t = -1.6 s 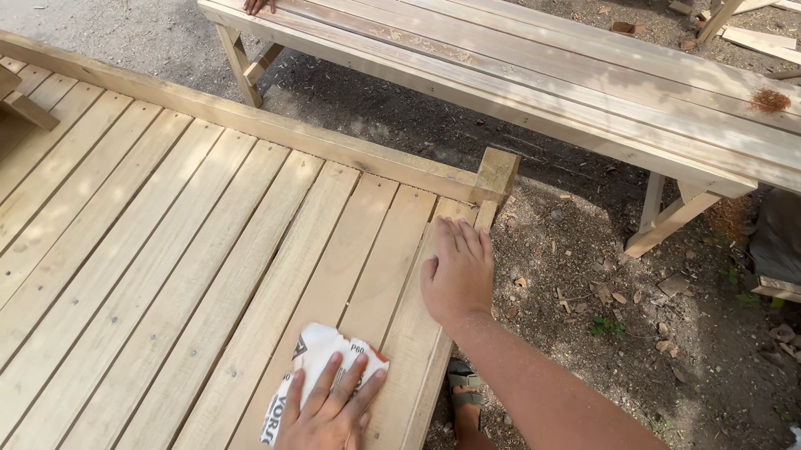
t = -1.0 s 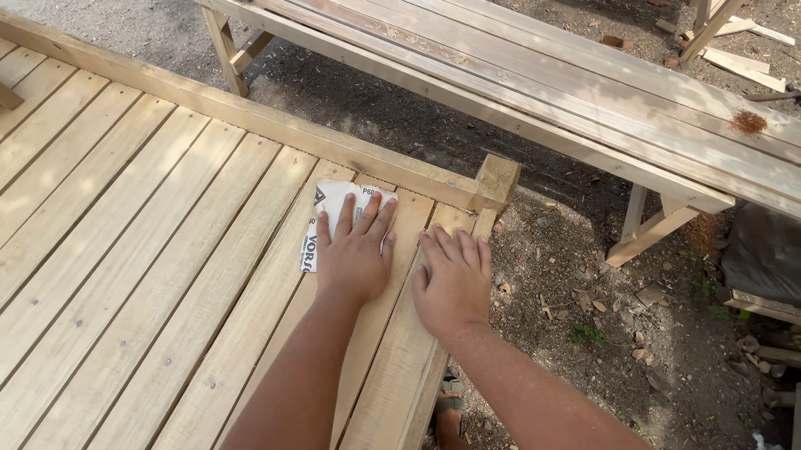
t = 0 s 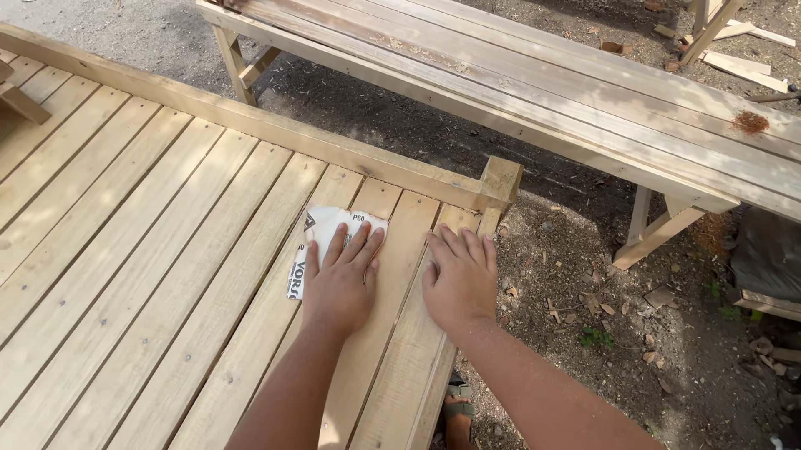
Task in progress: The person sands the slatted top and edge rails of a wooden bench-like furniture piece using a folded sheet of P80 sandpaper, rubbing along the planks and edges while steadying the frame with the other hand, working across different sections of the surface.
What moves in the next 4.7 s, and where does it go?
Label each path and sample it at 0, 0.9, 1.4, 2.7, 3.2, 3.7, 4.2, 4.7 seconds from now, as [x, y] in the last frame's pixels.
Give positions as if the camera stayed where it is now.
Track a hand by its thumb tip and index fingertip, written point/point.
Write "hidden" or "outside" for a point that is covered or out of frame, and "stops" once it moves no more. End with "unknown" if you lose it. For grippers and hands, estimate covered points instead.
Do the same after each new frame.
folded white-backed sandpaper sheet: [334, 249] [376, 235] [342, 414] [407, 241] outside [417, 240] outside [359, 223]
left hand: [371, 268]/[376, 236] [415, 262]/[423, 230] [388, 400]/[407, 373] [454, 253]/[457, 237] [357, 444]/[363, 420] [464, 244]/[468, 227] outside/[384, 428] [403, 212]/[404, 197]
right hand: [433, 265]/[433, 234] [427, 253]/[441, 221] [423, 251]/[437, 221] [439, 191]/[449, 189] [439, 185]/[449, 182] [443, 185]/[451, 175] [438, 175]/[447, 177] [357, 176]/[351, 144]

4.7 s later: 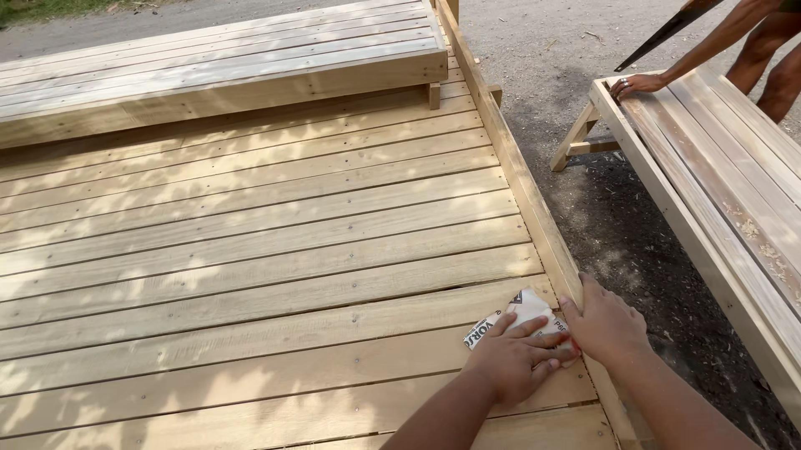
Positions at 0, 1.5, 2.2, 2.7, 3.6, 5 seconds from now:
folded white-backed sandpaper sheet: [521, 329] [417, 377] [441, 349] [479, 232] [479, 220] [515, 332]
left hand: [561, 363]/[578, 353] [466, 379]/[468, 345] [489, 371]/[492, 325] [525, 238]/[524, 206] [523, 212]/[519, 185] [540, 371]/[563, 339]
right hand: [562, 297]/[587, 271] [529, 250]/[542, 249] [528, 245]/[543, 246] [532, 244]/[548, 244] [538, 239]/[552, 241] [536, 239]/[550, 236]

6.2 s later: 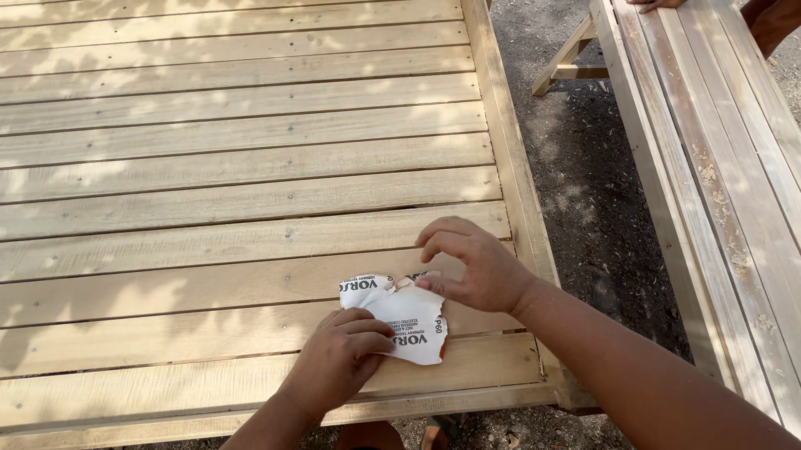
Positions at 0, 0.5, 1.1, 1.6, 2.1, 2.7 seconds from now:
folded white-backed sandpaper sheet: [396, 316] [431, 236] [392, 284] [358, 102] [368, 293] [345, 111]
left hand: [388, 355]/[394, 347] [359, 233]/[359, 218] [295, 196]/[291, 166] [288, 193]/[275, 160] [293, 186]/[281, 155] [283, 194]/[282, 162]
right hand: [417, 285]/[426, 260] [446, 264]/[444, 251] [357, 321]/[349, 274] [314, 114]/[317, 75] [321, 328]/[320, 273] [298, 121]/[304, 83]

